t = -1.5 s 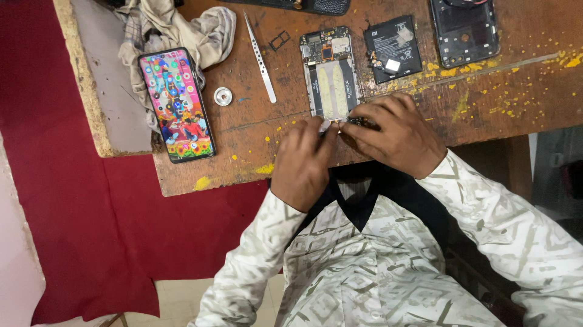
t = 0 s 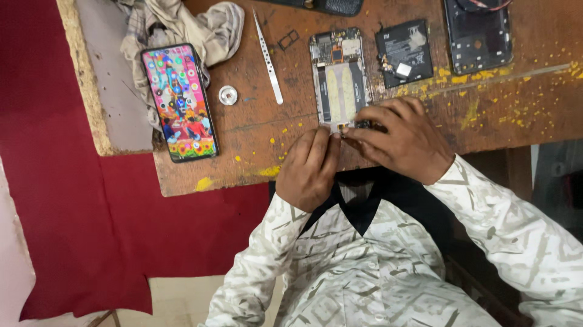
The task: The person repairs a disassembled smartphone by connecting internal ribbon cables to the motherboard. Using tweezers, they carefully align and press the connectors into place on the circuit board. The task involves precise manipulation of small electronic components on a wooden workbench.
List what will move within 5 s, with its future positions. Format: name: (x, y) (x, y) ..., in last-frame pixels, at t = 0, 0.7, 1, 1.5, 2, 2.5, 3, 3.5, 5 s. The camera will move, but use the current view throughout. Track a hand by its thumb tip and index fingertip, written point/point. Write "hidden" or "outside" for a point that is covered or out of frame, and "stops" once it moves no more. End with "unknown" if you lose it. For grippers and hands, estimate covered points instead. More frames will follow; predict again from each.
left hand: (329, 159)/(334, 131) (327, 147)/(330, 126) (332, 145)/(332, 127) (334, 143)/(331, 127) (333, 145)/(330, 132) (330, 148)/(331, 129) (331, 150)/(335, 129) (336, 158)/(339, 132) (322, 156)/(342, 126)
right hand: (362, 147)/(350, 132) (360, 147)/(352, 133) (359, 150)/(350, 132) (359, 150)/(350, 133) (363, 147)/(347, 137) (363, 147)/(351, 130) (361, 141)/(359, 125) stops

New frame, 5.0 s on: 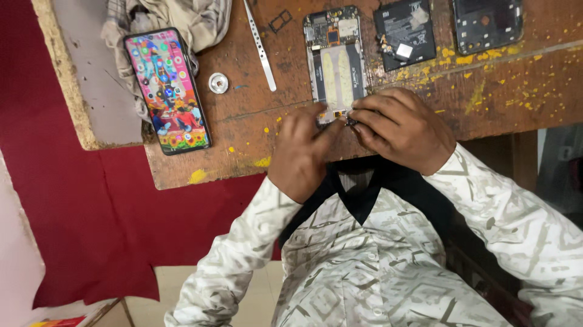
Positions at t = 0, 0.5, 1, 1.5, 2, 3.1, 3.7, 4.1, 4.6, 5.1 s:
left hand: (319, 146)/(340, 114) (315, 146)/(328, 119) (314, 143)/(328, 116) (323, 143)/(330, 115) (316, 140)/(328, 117) (330, 144)/(346, 116) (321, 141)/(342, 109) (326, 137)/(326, 114) (332, 144)/(333, 118) (326, 140)/(324, 117)
right hand: (360, 128)/(356, 112) (358, 135)/(350, 120) (361, 139)/(348, 122) (353, 136)/(345, 120) (359, 129)/(359, 105) (360, 131)/(366, 95) (390, 109)/(384, 86) (375, 126)/(375, 103) (378, 124)/(386, 97) (389, 120)/(402, 89)

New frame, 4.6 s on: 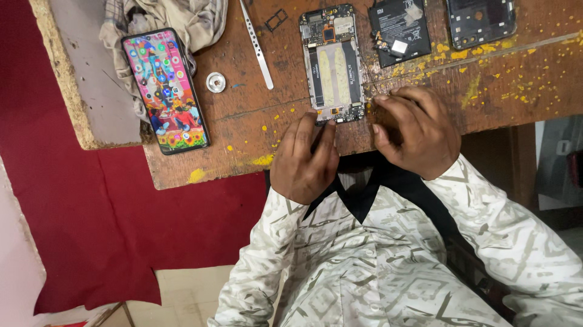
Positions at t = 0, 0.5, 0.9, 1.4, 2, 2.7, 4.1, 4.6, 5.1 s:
metal tweezers: (256, 44) (256, 44) (256, 44) (256, 44) (248, 2) (244, 107) (341, 52) stops
left hand: (331, 146)/(330, 120) (324, 141)/(322, 119) (280, 124)/(278, 114) (280, 121)/(279, 114) (248, 51)/(244, 4) (245, 120)/(237, 92) (338, 64)/(357, 43) (335, 67)/(356, 43) (333, 69)/(357, 44)
right hand: (376, 124)/(383, 97) (386, 120)/(399, 89) (402, 114)/(378, 99) (397, 110)/(375, 96) (383, 95)/(380, 84) (387, 80)/(376, 66) (392, 88)/(368, 74) (388, 92)/(370, 77) (385, 89)/(367, 76)

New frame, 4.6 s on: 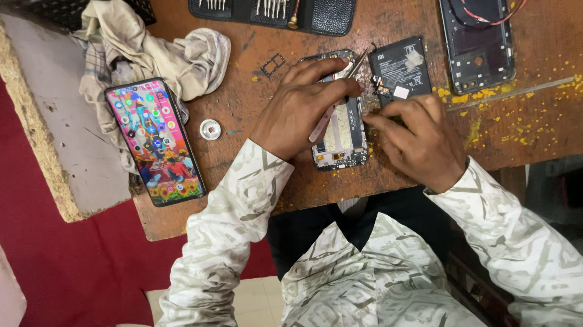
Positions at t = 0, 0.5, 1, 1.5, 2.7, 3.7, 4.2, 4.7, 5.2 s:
metal tweezers: (338, 97) (339, 97) (340, 96) (341, 102) (340, 103) (346, 88) (344, 85) (343, 82) (345, 79)
left hand: (332, 109)/(354, 88) (329, 110)/(354, 89) (334, 108)/(352, 88) (337, 107)/(356, 91) (335, 103)/(359, 92) (365, 95)/(362, 78) (360, 96)/(358, 81) (359, 103)/(362, 76) (360, 110)/(363, 76)
right hand: (386, 131)/(368, 118) (383, 128)/(364, 117) (368, 144)/(374, 126) (369, 132)/(377, 131) (362, 127)/(377, 129) (363, 135)/(374, 137) (362, 141)/(377, 147) (359, 143)/(378, 151) (359, 151)/(374, 148)

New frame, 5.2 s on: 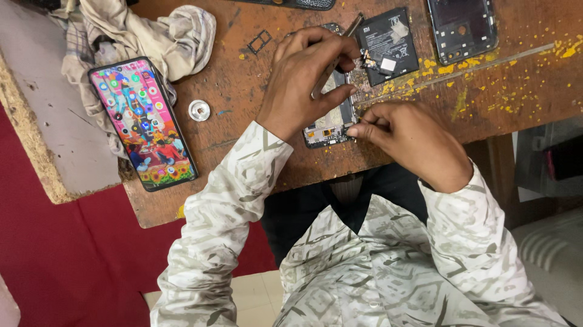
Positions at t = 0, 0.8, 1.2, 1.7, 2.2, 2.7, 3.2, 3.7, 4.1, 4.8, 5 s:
metal tweezers: (335, 57) (340, 56) (343, 53) (310, 120) (304, 71) (353, 18) (244, 116) (238, 122) stops
black phone battery: (387, 46) (387, 46) (396, 39) (369, 52) (366, 45) (402, 28) (396, 36) stops
left hand: (351, 90)/(353, 53) (356, 113)/(359, 48) (351, 111)/(362, 47) (326, 119)/(328, 112) (319, 85)/(320, 59) (358, 22)/(371, 3) (267, 120)/(256, 97) (275, 144)/(277, 128) (340, 145)/(334, 119) (336, 135)/(332, 125) (345, 141)/(338, 122)
right hand: (352, 132)/(367, 129) (371, 108)/(354, 94) (360, 117)/(349, 98) (359, 116)/(348, 99) (357, 114)/(348, 98) (353, 118)/(348, 101) stops

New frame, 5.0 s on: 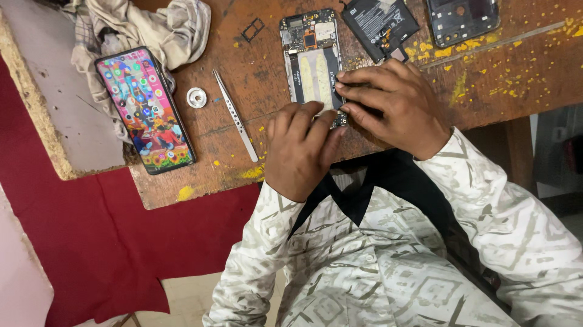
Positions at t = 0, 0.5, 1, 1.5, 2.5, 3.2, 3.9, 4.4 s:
right hand: (346, 109)/(342, 89) (347, 107)/(341, 90) (348, 108)/(342, 91) (357, 109)/(345, 108) (354, 111)/(348, 104) (347, 109)/(341, 89) stops

